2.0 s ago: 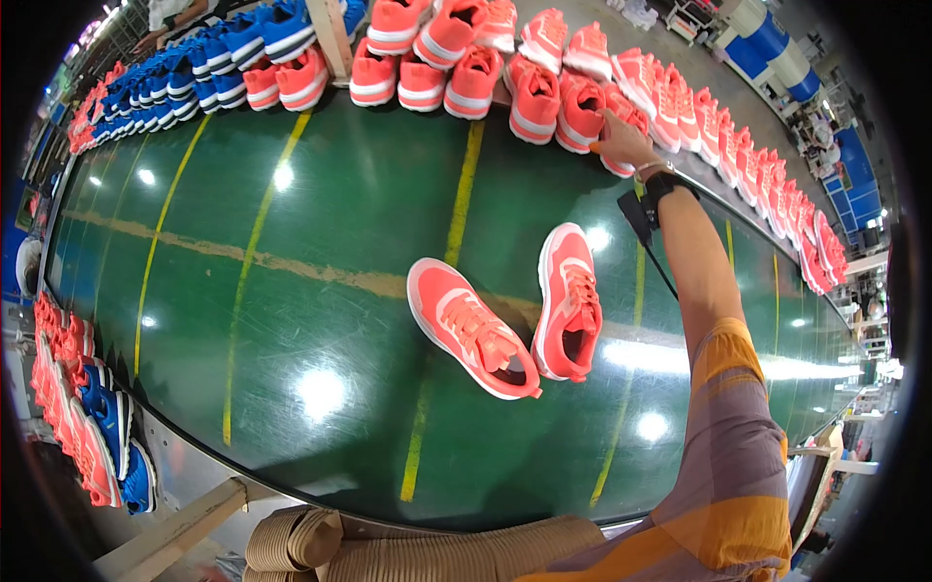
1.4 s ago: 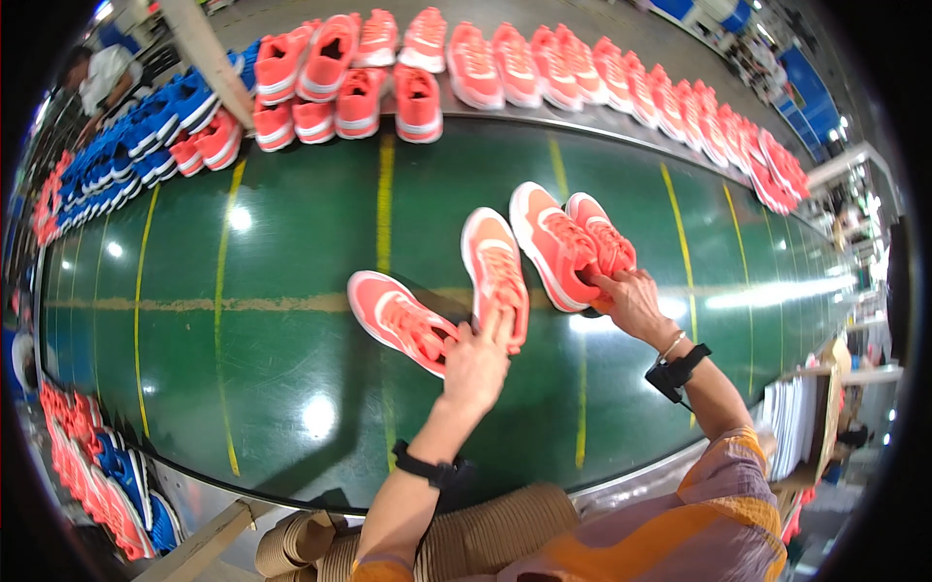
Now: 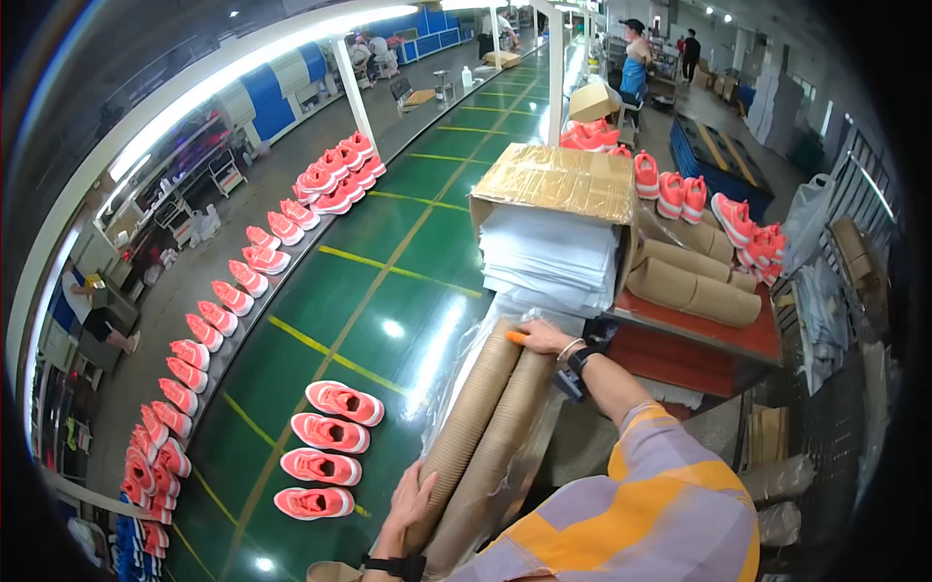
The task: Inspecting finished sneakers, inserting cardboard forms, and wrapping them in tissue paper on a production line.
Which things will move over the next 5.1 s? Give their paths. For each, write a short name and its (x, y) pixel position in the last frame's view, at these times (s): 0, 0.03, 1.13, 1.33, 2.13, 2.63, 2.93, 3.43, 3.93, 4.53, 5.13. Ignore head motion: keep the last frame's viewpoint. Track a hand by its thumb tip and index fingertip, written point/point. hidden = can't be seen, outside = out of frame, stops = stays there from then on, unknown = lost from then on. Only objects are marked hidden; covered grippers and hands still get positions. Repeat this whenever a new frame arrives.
plastic bag of stacked cardboard forms: (481, 434) (482, 432) (465, 392) (467, 388) (452, 485) stops
brown cardboard shoe form: hidden hidden hidden hidden (541, 340) (486, 300) (485, 318) (483, 360) (460, 242) (477, 305) (404, 304)
white tissue paper sheet: hidden hidden hidden hidden (536, 248) (519, 257) (496, 314) (499, 336) (465, 286) (469, 294) (401, 305)
left hand: (438, 475)/(423, 458) (438, 473)/(422, 457) (551, 336)/(531, 312) (543, 330)/(522, 306) (555, 354)/(532, 335) (499, 299)/(482, 300) (507, 325)/(489, 314) (456, 364)/(449, 342) (568, 322)/(558, 301) (458, 305)/(435, 303) (376, 343)/(372, 340)
right hand: (516, 330)/(522, 329) (515, 332)/(521, 329) (529, 379)/(532, 377) (519, 362)/(522, 359) (553, 235)/(543, 229) (508, 268)/(502, 272) (503, 315)/(485, 290) (534, 356)/(482, 333) (459, 256)/(466, 191) (448, 280)/(445, 252) (429, 308)/(412, 290)

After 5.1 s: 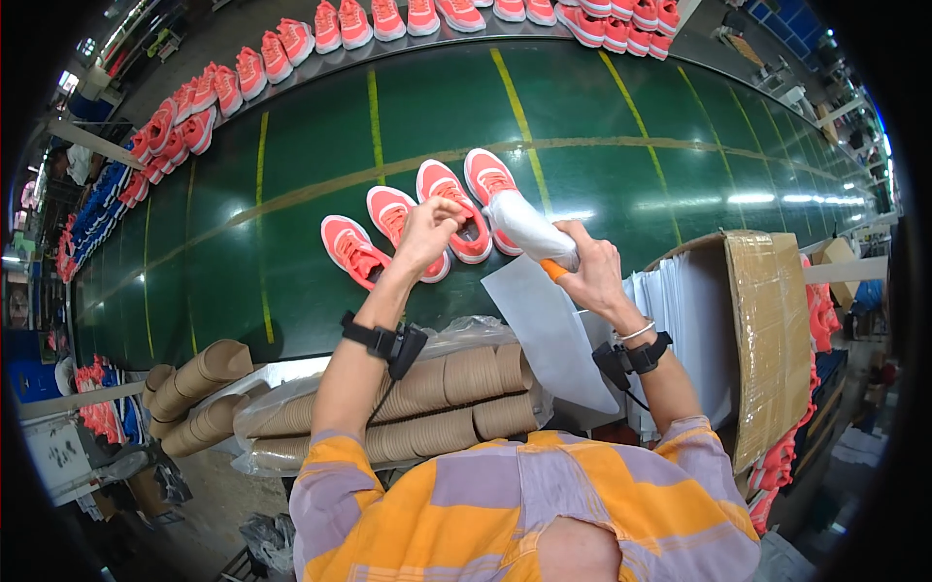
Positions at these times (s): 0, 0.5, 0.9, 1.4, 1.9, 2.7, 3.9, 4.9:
coral sneaker: (492, 186) (514, 171) (527, 183) (535, 173) (538, 177) (562, 191) (628, 209) (628, 209)
brown cardboard shoe form: (533, 230) (566, 230) (550, 227) hidden hidden hidden hidden hidden
white tissue paper sheet: (530, 227) (566, 230) (550, 227) (559, 207) hidden hidden hidden hidden
white tissue paper sheet: (550, 332) (550, 332) (550, 332) (550, 332) (550, 332) (567, 320) (544, 310) (554, 283)
brown cardboard shoe form: hidden hidden hidden hidden hidden hidden (500, 359) (518, 265)
left hand: (464, 225)/(465, 215) (535, 203)/(534, 191) (536, 204)/(526, 198) (561, 194)/(544, 194) (567, 194)/(555, 191) (581, 238)/(565, 226) (541, 377)/(543, 346) (545, 295)/(519, 254)
right hand: (550, 265)/(557, 228) (586, 249)/(594, 219) (562, 242)/(574, 208) (560, 224)/(569, 184) (559, 215)/(575, 171) (606, 270)/(626, 245) (547, 356)/(548, 353) (541, 325)/(529, 274)

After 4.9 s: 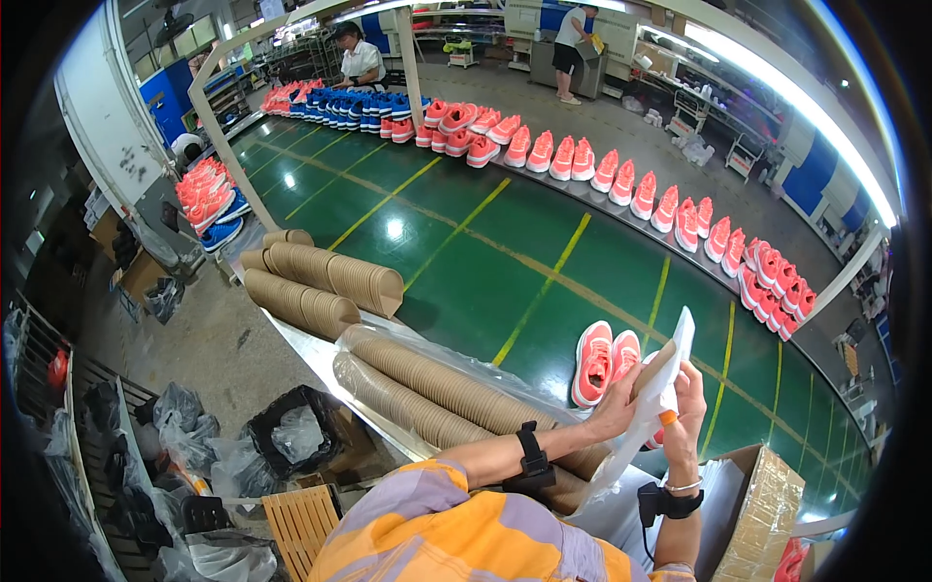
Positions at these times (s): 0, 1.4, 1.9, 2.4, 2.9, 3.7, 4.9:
coral sneaker: (685, 329) (685, 329) (685, 329) (685, 329) (685, 407) (676, 364) (674, 380)
white tissue paper sheet: (651, 407) (698, 419) (753, 418) (721, 458) (671, 386) (693, 374) (695, 390)
brown cardboard shoe form: (652, 371) (668, 393) (701, 415) (666, 399) (642, 388) (665, 393) hidden
left hand: (655, 396)/(655, 367) (654, 434)/(666, 416) (697, 408)/(704, 394) (679, 438)/(686, 429) (627, 391)/(639, 377) (657, 396)/(662, 387) (680, 401)/(677, 395)
right hand: (657, 396)/(666, 367) (663, 392)/(719, 348) (721, 418)/(760, 434) (700, 430)/(705, 436) (674, 429)/(695, 425) (654, 411)/(678, 401) (669, 416)/(682, 411)

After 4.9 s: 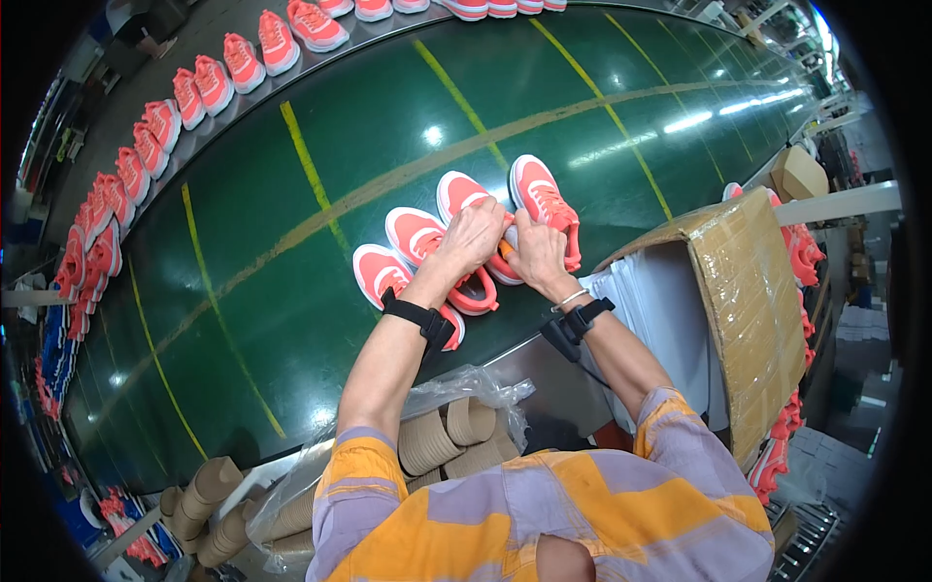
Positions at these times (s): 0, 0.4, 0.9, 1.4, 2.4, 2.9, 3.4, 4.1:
coral sneaker: (390, 282) (390, 282) (390, 282) (428, 276) (380, 289) stops
coral sneaker: (428, 249) (428, 249) (428, 249) (469, 241) (409, 244) stops
coral sneaker: (472, 214) (481, 222) (494, 203) (508, 214) (456, 217) stops
coral sneaker: (545, 207) (545, 207) (545, 207) (571, 201) (636, 306) stops
brown cardboard shoe form: hidden hidden hidden hidden hidden (530, 390) (557, 430) (544, 476)
left hand: (506, 223)/(495, 218) (507, 226)/(495, 222) (528, 229)/(524, 220) (519, 292)/(520, 275) (508, 417)/(504, 387) (527, 404)/(520, 356) (560, 438)/(545, 418) (538, 499)/(550, 456)
right hand: (510, 246)/(520, 225) (514, 260)/(524, 240) (522, 277)/(514, 246) (548, 267)/(549, 237) (498, 402)/(493, 398) (569, 361)/(567, 363) (604, 212)/(599, 202) (679, 284)/(699, 270)

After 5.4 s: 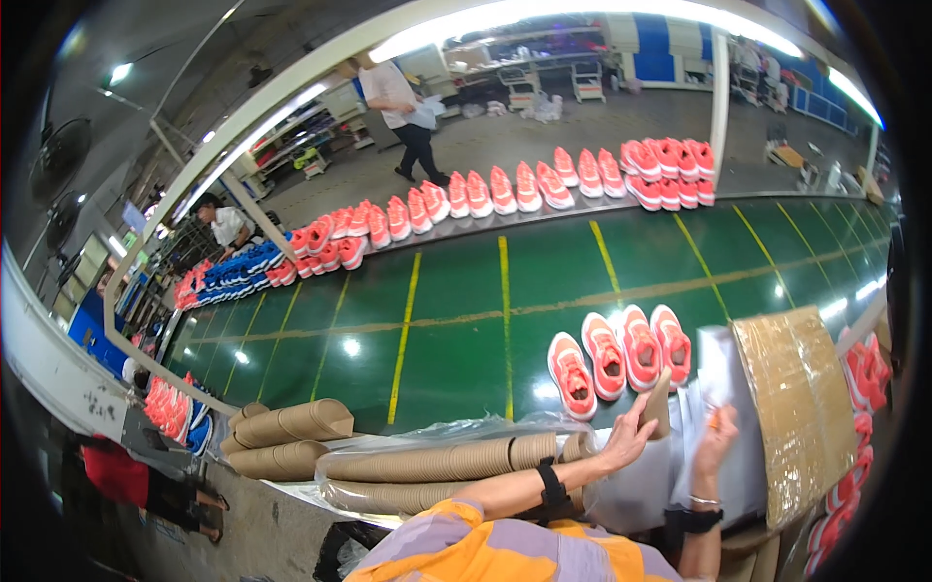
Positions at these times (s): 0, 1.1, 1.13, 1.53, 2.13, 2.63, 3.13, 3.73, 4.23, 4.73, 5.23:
coral sneaker: (571, 375) (571, 375) (571, 375) (571, 375) (571, 375) (611, 322) (613, 332) (610, 335) (602, 328) (604, 331) (626, 334)
brown cardboard shoe form: (657, 404) (712, 427) (710, 428) (668, 435) (624, 378) (643, 393) (648, 372) (633, 381) hidden hidden hidden
white tissue paper sheet: (714, 393) (681, 387) (683, 409) (670, 429) (624, 378) (643, 393) (648, 372) (633, 381) hidden hidden hidden
left hand: (654, 422)/(652, 389) (663, 414)/(674, 384) (662, 413)/(674, 385) (661, 455)/(665, 413) (619, 383)/(620, 361) (618, 368)/(617, 356) (617, 366)/(617, 361) (623, 370)/(621, 364) (627, 345)/(615, 352) (628, 349)/(622, 351) (662, 325)/(662, 317)
right hand: (711, 411)/(708, 402) (696, 424)/(751, 417) (700, 427)/(753, 418) (668, 392)/(677, 386) (619, 403)/(645, 368) (648, 408)/(662, 389) (659, 379)/(667, 360) (640, 390)/(654, 371) (629, 372)/(632, 356) (621, 384)/(622, 365) (635, 397)/(641, 375)

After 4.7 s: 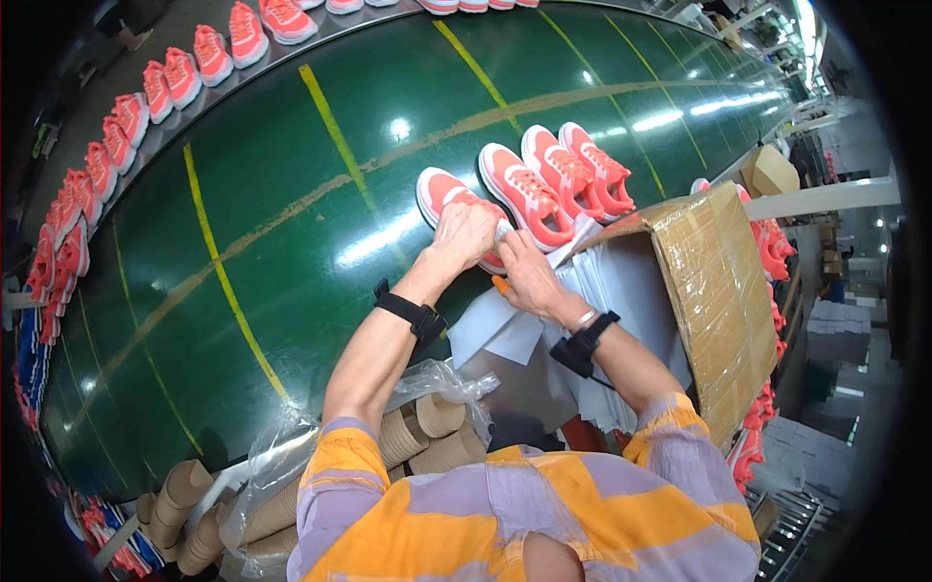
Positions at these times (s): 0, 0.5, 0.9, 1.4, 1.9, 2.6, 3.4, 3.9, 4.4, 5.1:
coral sneaker: (459, 212) (486, 200) (486, 200) (486, 200) (275, 301) (322, 311) stops
coral sneaker: (526, 195) (526, 195) (526, 195) (526, 195) (324, 280) (363, 287) stops
coral sneaker: (561, 173) (561, 173) (584, 163) (523, 174) (362, 248) (409, 260) stops
coral sneaker: (596, 169) (596, 169) (624, 162) (568, 177) (418, 230) (471, 228) stops
white tissue paper sheet: (492, 326) (492, 326) (492, 326) (492, 326) (492, 326) (503, 269) (529, 391) (557, 376) (534, 375) (558, 420)
brown cardboard shoe form: hidden hidden hidden hidden hidden hidden hidden (519, 410) (505, 413) (470, 454)
left hand: (500, 231)/(489, 231) (549, 193)/(547, 181) (624, 194)/(636, 187) (561, 210)/(559, 204) (385, 271)/(387, 264) (514, 431)/(508, 413) (505, 429)/(503, 401) (505, 429)/(505, 396) (513, 429)/(501, 403) (477, 444)/(464, 430)
right hand: (500, 280)/(496, 255) (537, 312)/(542, 287) (657, 318)/(675, 295) (722, 297)/(735, 285) (642, 331)/(655, 312) (537, 257)/(546, 247) (540, 373)/(539, 369) (537, 358)/(539, 354) (539, 356)/(543, 350) (572, 407)/(550, 364)

